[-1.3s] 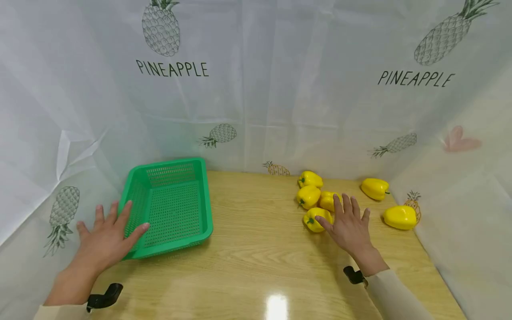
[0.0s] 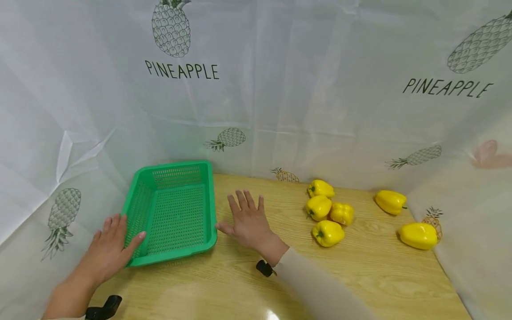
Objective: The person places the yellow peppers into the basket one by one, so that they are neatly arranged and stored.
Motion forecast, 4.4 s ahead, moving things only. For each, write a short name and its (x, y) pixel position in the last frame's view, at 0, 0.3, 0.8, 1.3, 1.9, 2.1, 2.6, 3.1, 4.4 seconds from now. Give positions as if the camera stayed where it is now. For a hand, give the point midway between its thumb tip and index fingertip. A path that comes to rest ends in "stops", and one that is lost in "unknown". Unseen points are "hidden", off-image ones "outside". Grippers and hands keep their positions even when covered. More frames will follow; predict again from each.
green plastic basket: (172, 213) (180, 212) (217, 209) (245, 217) (254, 222) (255, 222) (255, 224) (254, 225) (256, 229)
left hand: (128, 225) (142, 230) (186, 226) (213, 231) (214, 229) (215, 229) (217, 227) (219, 213) (219, 216)
right hand: (223, 211) (213, 220) (248, 226) (279, 240) (288, 248) (290, 248) (294, 251) unknown

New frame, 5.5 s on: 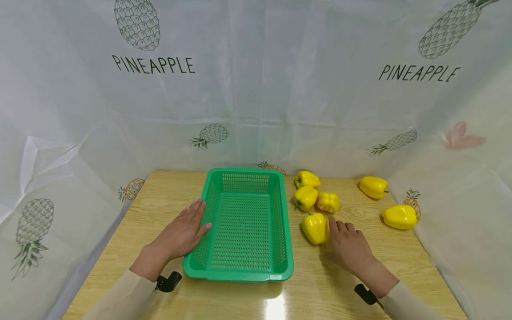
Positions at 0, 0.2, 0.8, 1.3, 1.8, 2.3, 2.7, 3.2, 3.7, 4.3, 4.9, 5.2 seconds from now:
yellow bell pepper: (315, 228) (315, 228) (312, 229) (313, 214) (272, 177) (236, 183) (234, 194) (231, 198) (230, 198) (230, 198) (230, 198) (234, 198)
right hand: (329, 239) (324, 234) (317, 231) (318, 217) (276, 179) (238, 186) (235, 196) (232, 200) (232, 201) (231, 199) (232, 199) (238, 194)

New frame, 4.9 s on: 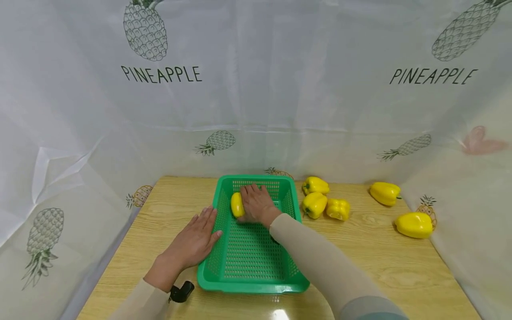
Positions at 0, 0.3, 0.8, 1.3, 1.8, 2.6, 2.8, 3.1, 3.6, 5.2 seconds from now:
yellow bell pepper: (338, 209) (338, 209) (338, 209) (338, 209) (338, 209) (330, 220) (330, 220) (329, 221) (330, 228) (320, 229)
right hand: (239, 206) (245, 201) (271, 188) (325, 193) (345, 209) (342, 221) (339, 221) (336, 222) (339, 234) (334, 248)

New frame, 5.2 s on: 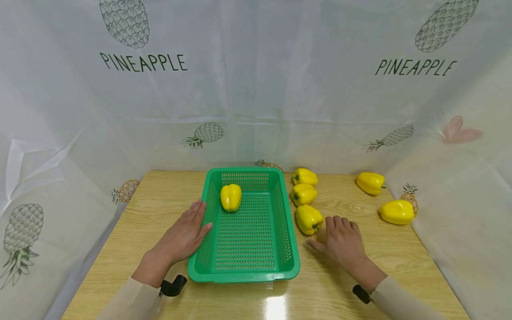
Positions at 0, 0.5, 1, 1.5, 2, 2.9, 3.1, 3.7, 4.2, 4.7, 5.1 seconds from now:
yellow bell pepper: (309, 220) (307, 219) (306, 217) (317, 212) (318, 210) (320, 208) (319, 207) (318, 203) (312, 193) (271, 171) (249, 181)
right hand: (323, 237) (314, 219) (311, 222) (320, 214) (321, 214) (326, 210) (328, 205) (325, 206) (317, 196) (275, 174) (251, 184)

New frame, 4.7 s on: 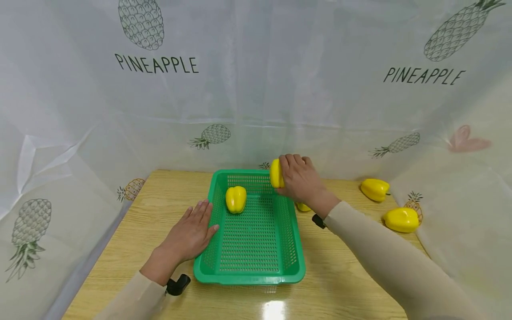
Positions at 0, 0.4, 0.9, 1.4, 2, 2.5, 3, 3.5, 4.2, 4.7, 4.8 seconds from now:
yellow bell pepper: (277, 173) (255, 183) (256, 197) (253, 199) (253, 199) (253, 199) (257, 198) stops
right hand: (281, 177) (257, 186) (259, 196) (255, 201) (255, 201) (254, 202) (253, 194) (273, 176) (311, 195) (311, 201) (311, 202)

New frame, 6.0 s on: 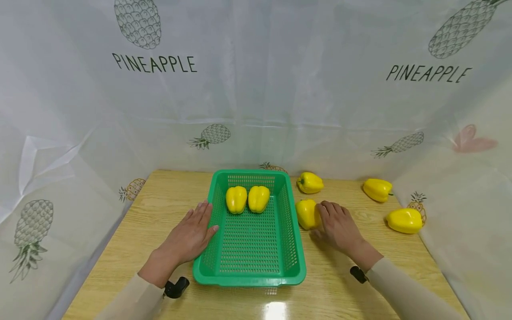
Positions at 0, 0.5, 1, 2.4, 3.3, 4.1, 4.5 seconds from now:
yellow bell pepper: (308, 214) (306, 214) (303, 212) (313, 201) (253, 190) (230, 227) (228, 227)
right hand: (319, 221) (311, 215) (308, 213) (318, 203) (259, 193) (235, 231) (233, 230)

